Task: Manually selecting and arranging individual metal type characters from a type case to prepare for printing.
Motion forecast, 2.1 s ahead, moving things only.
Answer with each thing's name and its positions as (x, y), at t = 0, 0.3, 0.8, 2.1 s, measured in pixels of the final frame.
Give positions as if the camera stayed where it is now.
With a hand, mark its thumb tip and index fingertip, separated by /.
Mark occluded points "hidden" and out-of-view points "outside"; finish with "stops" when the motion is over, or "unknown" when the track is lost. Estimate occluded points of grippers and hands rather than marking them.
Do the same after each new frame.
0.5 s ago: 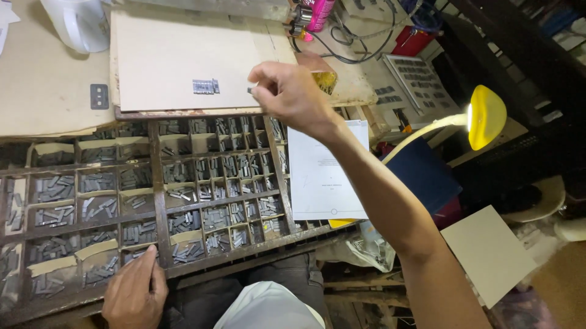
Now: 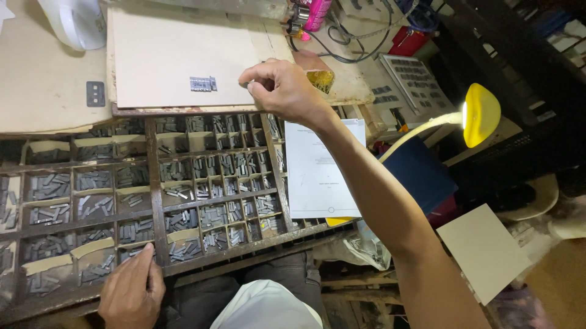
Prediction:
small metal type piece: (252, 82) (247, 85) (230, 80) hidden
left hand: (149, 257)/(151, 246) (148, 258)/(151, 246) (167, 263)/(156, 239) (166, 285)/(159, 274)
right hand: (252, 85)/(240, 88) (251, 86)/(241, 86) (231, 86)/(227, 95) (84, 264)/(82, 263)

